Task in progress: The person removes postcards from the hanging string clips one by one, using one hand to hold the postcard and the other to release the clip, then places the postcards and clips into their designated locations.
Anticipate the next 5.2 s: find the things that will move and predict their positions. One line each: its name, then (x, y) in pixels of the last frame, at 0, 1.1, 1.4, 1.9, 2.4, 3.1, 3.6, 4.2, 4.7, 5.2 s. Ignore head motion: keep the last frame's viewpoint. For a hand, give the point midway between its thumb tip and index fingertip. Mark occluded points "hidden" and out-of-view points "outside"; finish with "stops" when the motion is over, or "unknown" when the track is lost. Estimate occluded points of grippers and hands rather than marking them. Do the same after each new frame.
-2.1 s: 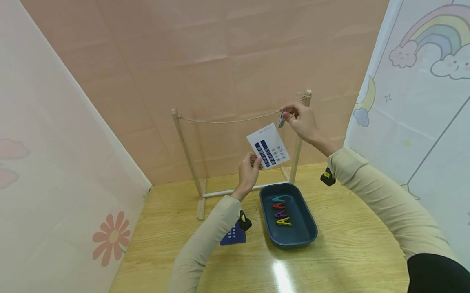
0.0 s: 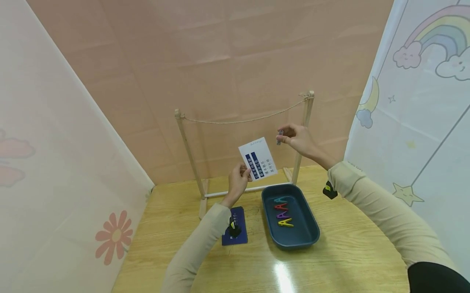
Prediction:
white postcard with blue text stripes: (258, 159) (254, 166) (253, 168) (248, 170) (246, 171) (245, 175) (244, 177) (243, 180) (243, 184) (243, 187)
light gray clothespin: (280, 138) (277, 148) (278, 150) (278, 155) (276, 158) (277, 164) (277, 165) (278, 168) (278, 172) (279, 178)
left hand: (254, 170) (249, 177) (248, 178) (243, 180) (241, 182) (239, 186) (239, 187) (238, 190) (237, 193) (237, 197)
right hand: (282, 134) (279, 147) (279, 149) (281, 155) (282, 158) (282, 164) (283, 168) (284, 172) (285, 176) (285, 181)

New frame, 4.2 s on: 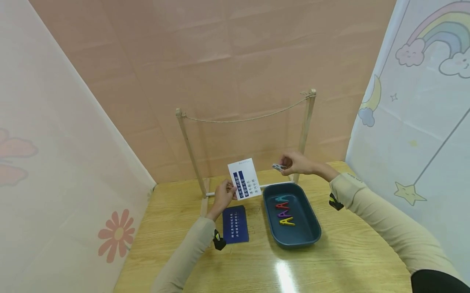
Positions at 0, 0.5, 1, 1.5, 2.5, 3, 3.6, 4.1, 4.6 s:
white postcard with blue text stripes: (245, 179) (245, 183) (244, 186) (244, 189) (240, 199) (237, 205) (235, 211) (236, 216) (235, 219)
light gray clothespin: (279, 167) (280, 171) (280, 177) (279, 180) (283, 192) (283, 199) (286, 207) (286, 213) (288, 218)
left hand: (239, 189) (239, 192) (238, 196) (237, 198) (233, 208) (230, 214) (228, 220) (228, 225) (227, 227)
right hand: (285, 171) (286, 175) (286, 180) (285, 184) (291, 195) (293, 203) (295, 211) (295, 216) (296, 221)

